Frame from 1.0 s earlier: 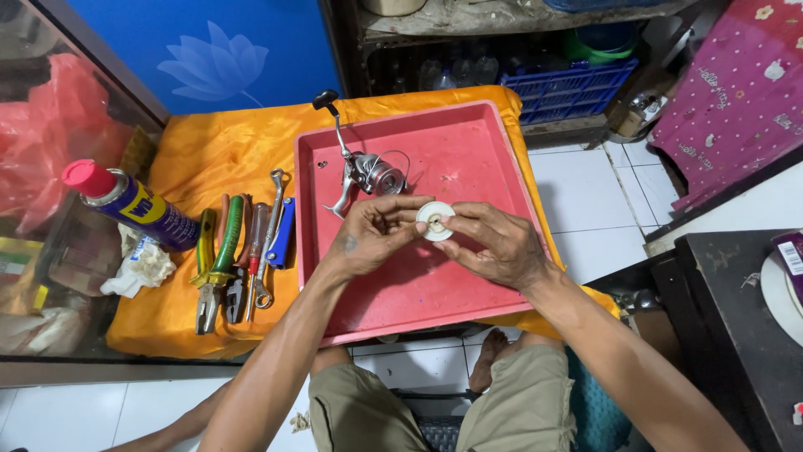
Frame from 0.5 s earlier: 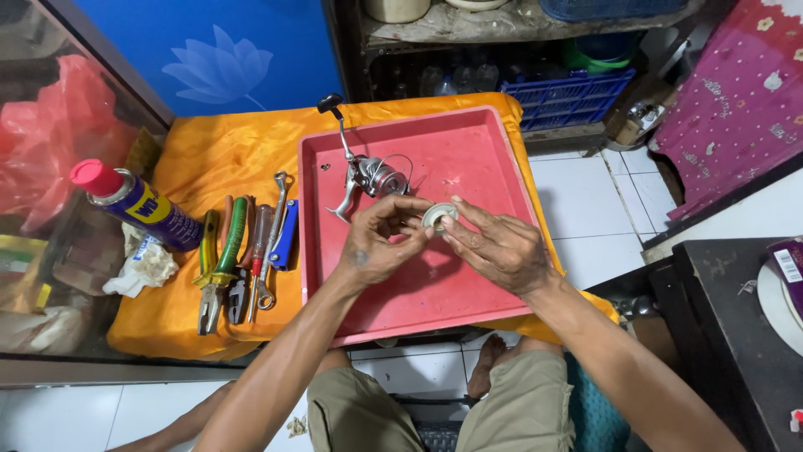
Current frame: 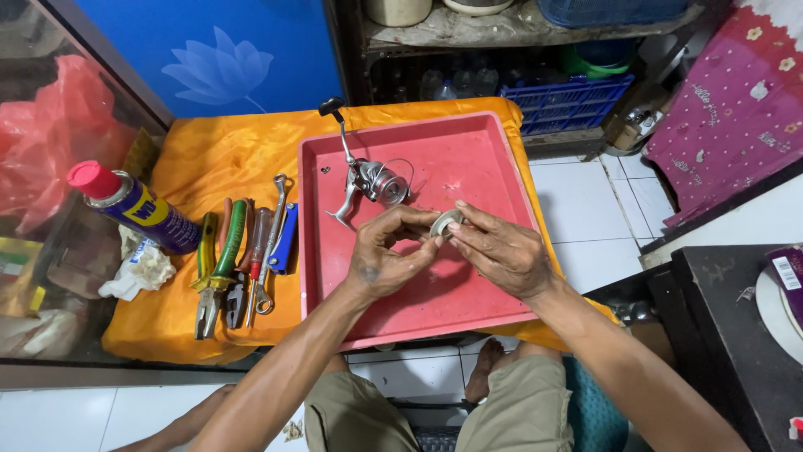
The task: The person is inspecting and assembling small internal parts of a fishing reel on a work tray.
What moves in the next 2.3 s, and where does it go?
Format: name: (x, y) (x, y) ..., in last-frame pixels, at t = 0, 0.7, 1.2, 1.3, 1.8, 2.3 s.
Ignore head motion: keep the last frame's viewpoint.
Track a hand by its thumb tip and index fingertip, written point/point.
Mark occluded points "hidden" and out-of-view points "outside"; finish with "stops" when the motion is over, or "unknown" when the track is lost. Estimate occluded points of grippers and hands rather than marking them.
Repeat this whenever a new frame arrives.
small white round reel spool: (445, 225) (444, 227) (433, 230) (434, 231) (435, 234) (432, 238)
right hand: (454, 237)/(448, 231) (453, 243)/(457, 224) (448, 249)/(449, 229) (448, 250)/(448, 229) stops

